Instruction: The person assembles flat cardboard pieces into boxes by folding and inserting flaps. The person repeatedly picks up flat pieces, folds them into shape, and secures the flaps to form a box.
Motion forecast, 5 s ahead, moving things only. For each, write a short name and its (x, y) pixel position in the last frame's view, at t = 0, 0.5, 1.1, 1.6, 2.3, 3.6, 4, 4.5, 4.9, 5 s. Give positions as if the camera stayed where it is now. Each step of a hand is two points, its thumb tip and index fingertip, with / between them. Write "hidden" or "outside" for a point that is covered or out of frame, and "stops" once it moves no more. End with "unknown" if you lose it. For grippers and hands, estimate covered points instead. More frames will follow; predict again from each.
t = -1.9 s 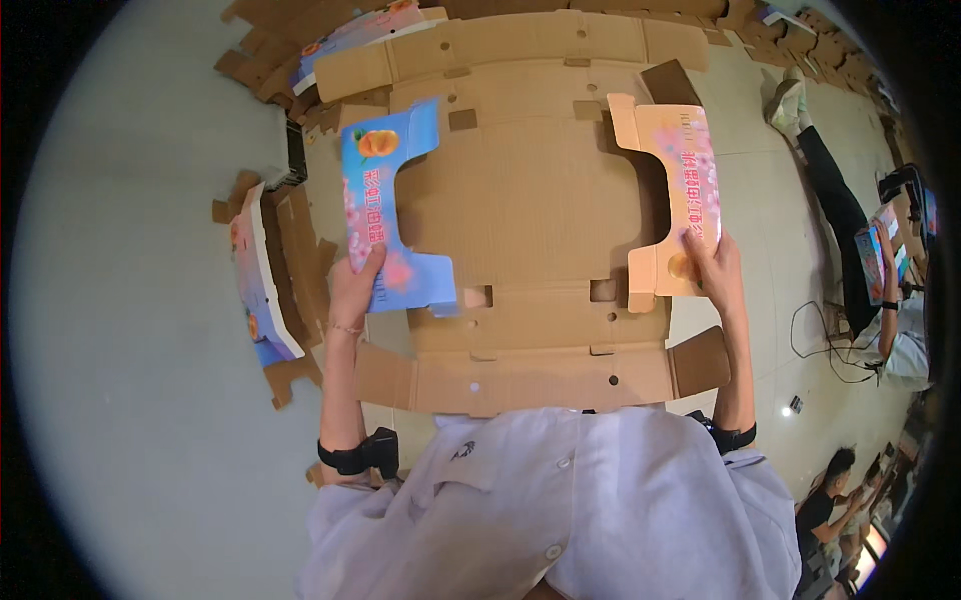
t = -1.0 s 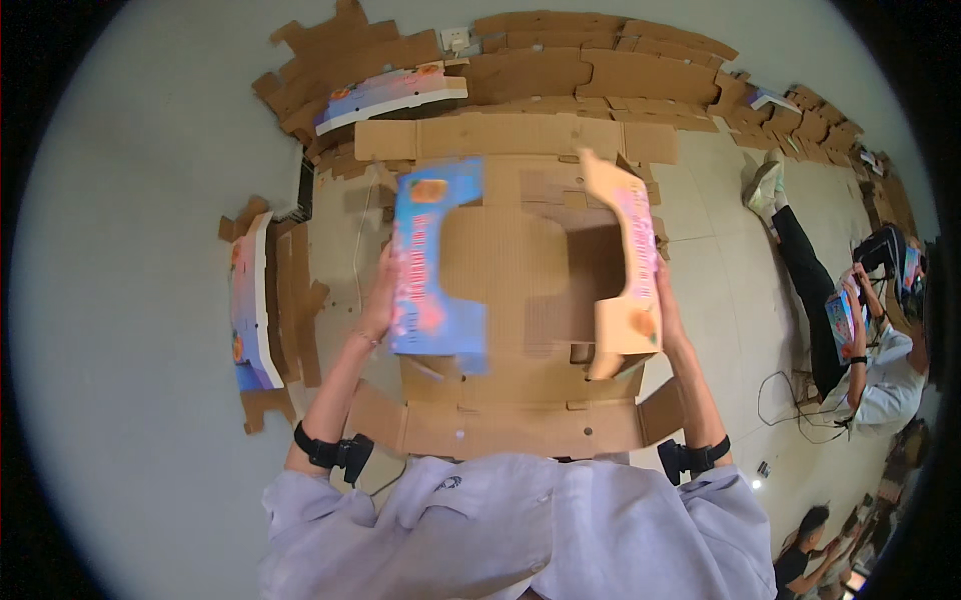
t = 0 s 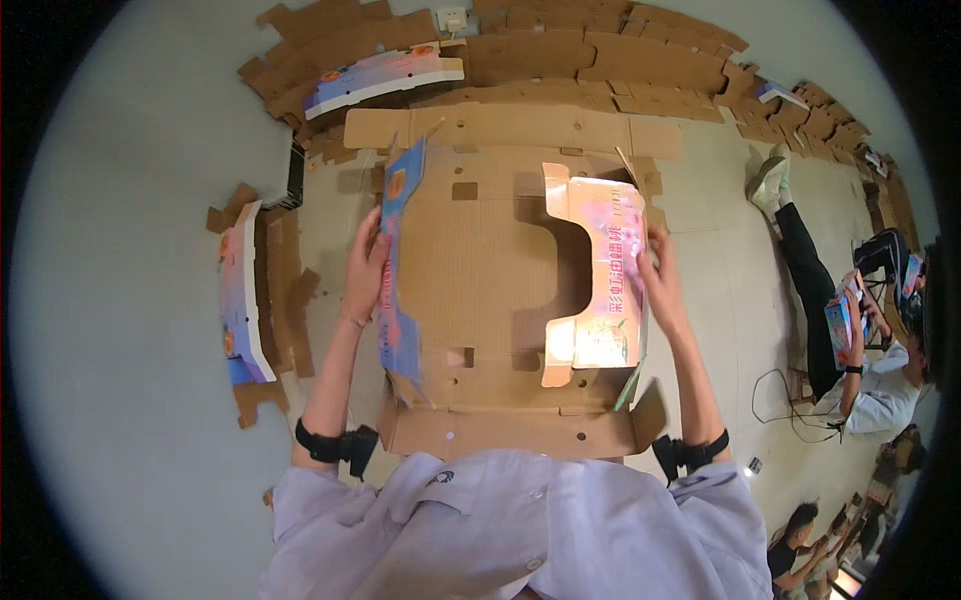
peach-print cardboard box blank: (510, 277) (524, 268) (517, 282) (507, 292) (526, 301) (514, 279) (514, 288) (550, 228) (654, 131) (679, 125)
left hand: (386, 232)/(385, 210) (390, 168)/(415, 175) (370, 174)/(405, 200) (325, 189)/(370, 200) (466, 232)/(448, 198) (293, 348)/(317, 321) (305, 371)/(343, 346) (445, 336)/(437, 294) (613, 237)/(599, 206) (653, 229)/(640, 198)
right hand: (636, 253)/(650, 228) (650, 178)/(639, 199) (661, 188)/(636, 201) (656, 188)/(633, 198) (653, 186)/(627, 200) (707, 373)/(734, 349) (670, 459)/(650, 473) (625, 392)/(624, 370) (693, 304)/(706, 287) (703, 285)/(715, 275)

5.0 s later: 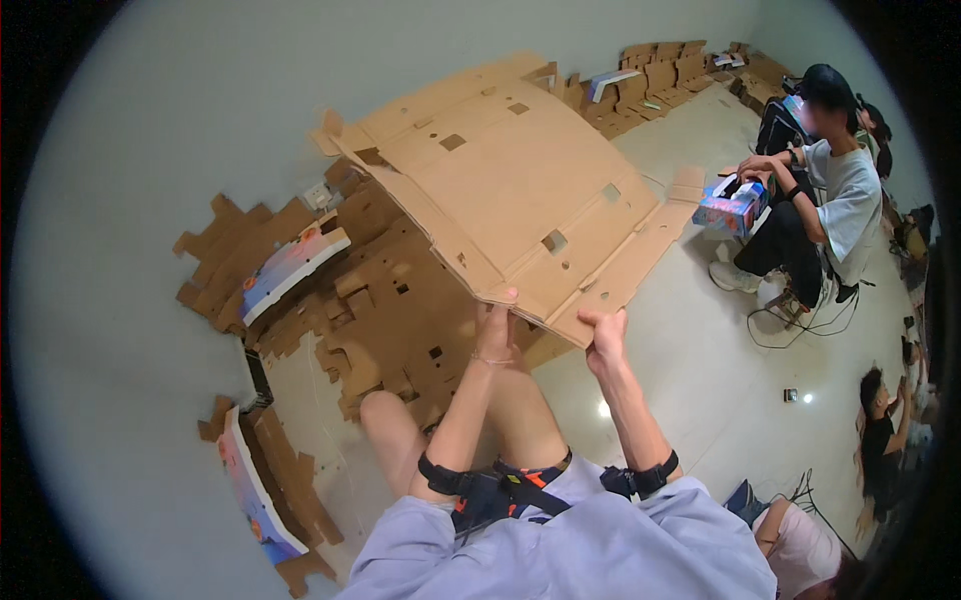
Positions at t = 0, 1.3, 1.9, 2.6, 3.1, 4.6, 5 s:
peach-print cardboard box blank: (518, 183) (569, 255) stops
peach-print cardboard box blank: (405, 307) (405, 307) (405, 307) (434, 291) (325, 286) (404, 378) (411, 390)
left hand: (506, 294)/(492, 274) (421, 549)/(413, 539) (418, 571)/(417, 570) (388, 547)/(397, 543) (308, 414)/(325, 387) (435, 505)/(412, 478) (436, 489)/(403, 477)
right hand: (583, 306)/(596, 288) (589, 311)/(599, 308) (557, 333)/(573, 319) (536, 302)/(545, 307) (352, 153)/(391, 169) (530, 451)/(537, 412) (514, 437)/(538, 414)

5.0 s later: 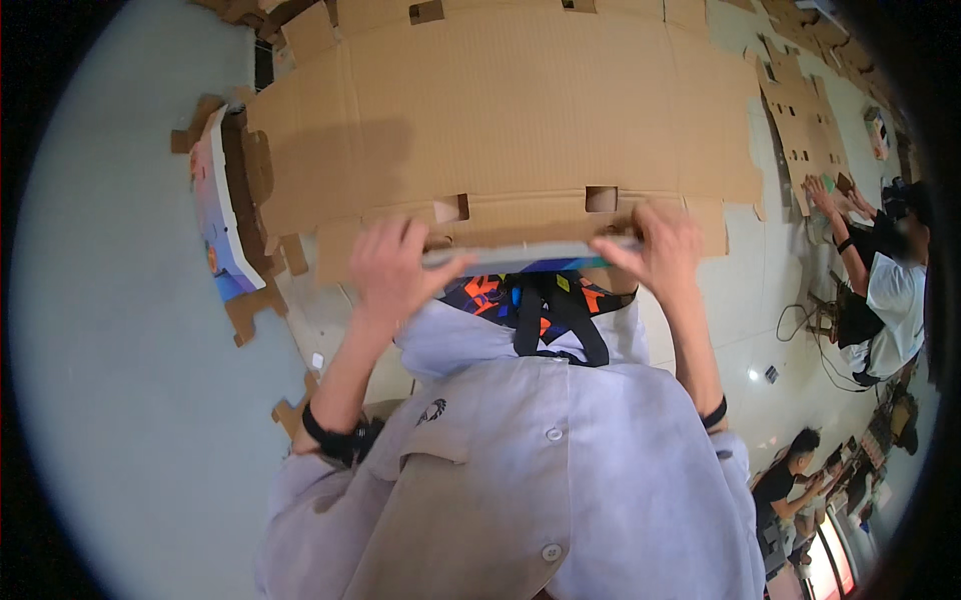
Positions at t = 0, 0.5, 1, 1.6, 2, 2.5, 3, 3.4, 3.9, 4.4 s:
peach-print cardboard box blank: (510, 112) (512, 113) (518, 119) (504, 128) (516, 131) (519, 220) (517, 193) (519, 197) (519, 188) (511, 205)
left hand: (460, 259)/(423, 229) (487, 274)/(472, 220) (477, 292)/(454, 233) (464, 187)/(428, 161) (466, 176)/(454, 125) (472, 291)/(464, 242) (450, 241)/(438, 204) (273, 80)/(253, 82) (385, 36)/(372, 27) (403, 117)/(388, 101)
right hand: (593, 240)/(635, 229) (595, 238)/(623, 211) (602, 284)/(615, 226) (582, 166)/(604, 143) (583, 163)/(591, 110) (576, 281)/(587, 226) (606, 233)/(619, 199) (741, 82)/(745, 74) (630, 38)/(653, 23) (622, 113)/(622, 75)

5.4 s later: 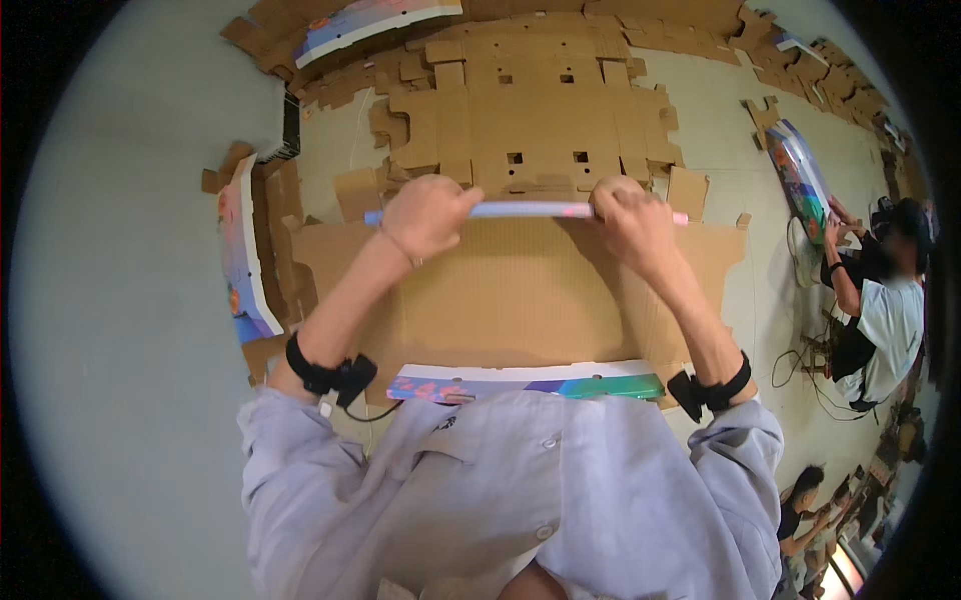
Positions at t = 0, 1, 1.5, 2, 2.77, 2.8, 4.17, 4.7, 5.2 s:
peach-print cardboard box blank: (522, 300) (522, 321) (523, 318) (520, 302) (518, 276) (518, 276) (527, 239) stops
left hand: (452, 227)/(473, 201) (507, 269)/(494, 220) (528, 267)/(507, 221) (530, 237)/(500, 218) (430, 200)/(420, 162) (392, 199)/(377, 165) (360, 304)/(334, 308) (366, 303)/(390, 291) (345, 307)/(335, 295)
right hand: (604, 224)/(611, 212) (571, 262)/(569, 222) (559, 251)/(569, 230) (551, 218)/(568, 212) (613, 194)/(622, 155) (651, 196)/(666, 161) (720, 304)/(710, 292) (720, 302)/(706, 293) (714, 312)/(705, 300)

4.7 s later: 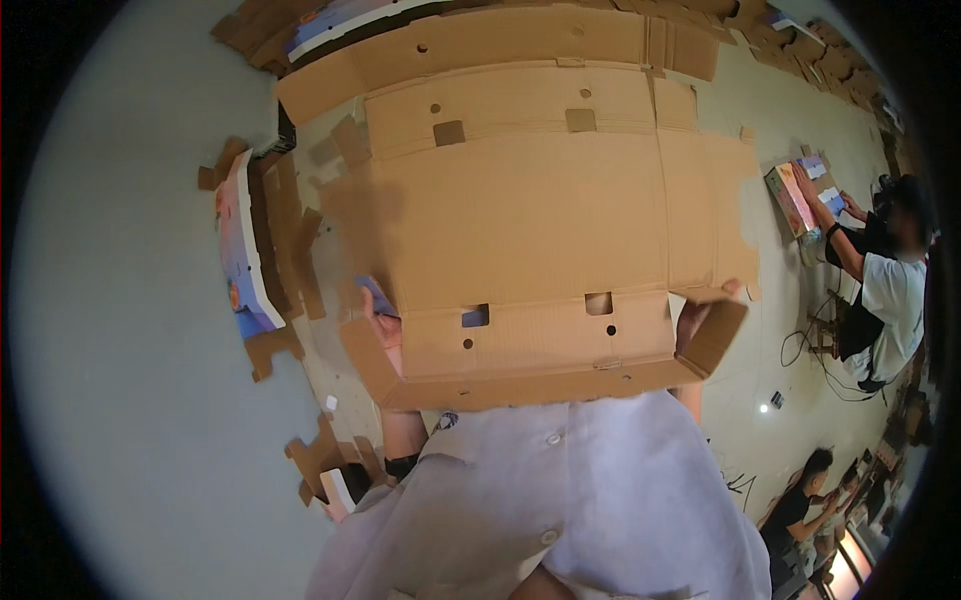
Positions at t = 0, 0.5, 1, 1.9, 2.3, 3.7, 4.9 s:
peach-print cardboard box blank: (526, 213) (529, 213) (511, 181) (512, 173) (517, 176) (518, 183) (525, 214)
left hand: (364, 288)/(389, 276) (343, 294)/(334, 284) (332, 266)/(323, 240) (344, 252)/(321, 230) (369, 242)/(363, 220) (352, 88)/(368, 109) (484, 172)/(474, 125)
right hand: (725, 276)/(710, 267) (720, 285)/(710, 273) (703, 239)/(709, 212) (690, 229)/(695, 210) (692, 225)/(683, 212) (664, 74)/(646, 100) (581, 160)/(588, 115)

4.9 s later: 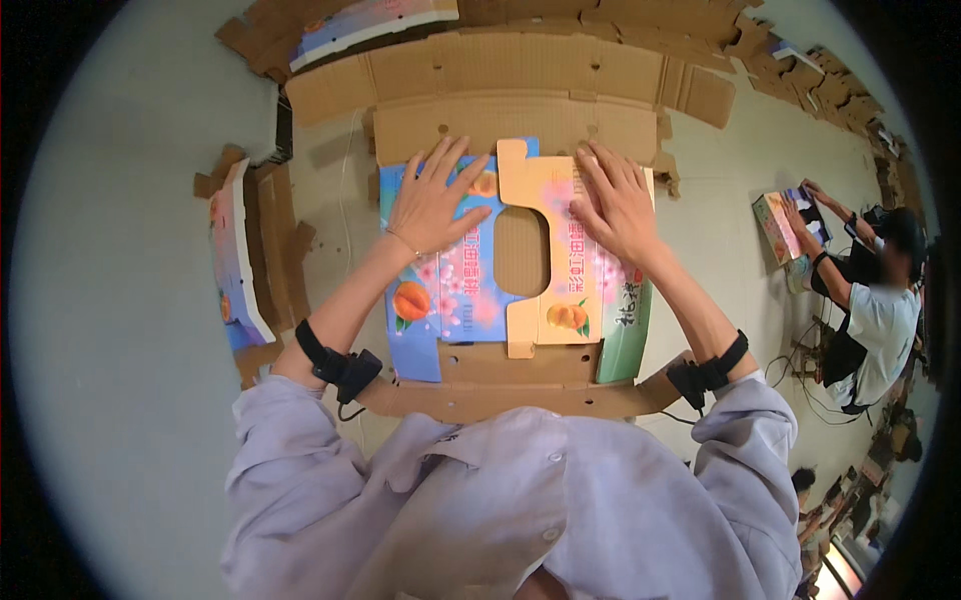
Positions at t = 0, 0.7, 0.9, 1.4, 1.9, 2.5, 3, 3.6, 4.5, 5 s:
peach-print cardboard box blank: (521, 252) (520, 256) (515, 252) (515, 245) (509, 240) (556, 188) (624, 134) (678, 126) (796, 156) (796, 156)
left hand: (483, 207)/(476, 160) (504, 275)/(491, 216) (517, 275)/(506, 221) (474, 253)/(483, 209) (313, 300)/(329, 288) (325, 262)/(353, 245) (411, 178)/(424, 166) (573, 185)/(546, 142) (344, 328)/(346, 324) (389, 434)/(391, 435)
right hand: (578, 201)/(588, 156) (563, 269)/(584, 211) (543, 270)/(571, 210) (565, 259)/(581, 198) (744, 318)/(746, 329) (576, 394)/(564, 359) (532, 326)/(507, 312) (651, 306)/(655, 269) (656, 247)/(654, 252) (628, 223)/(647, 231)

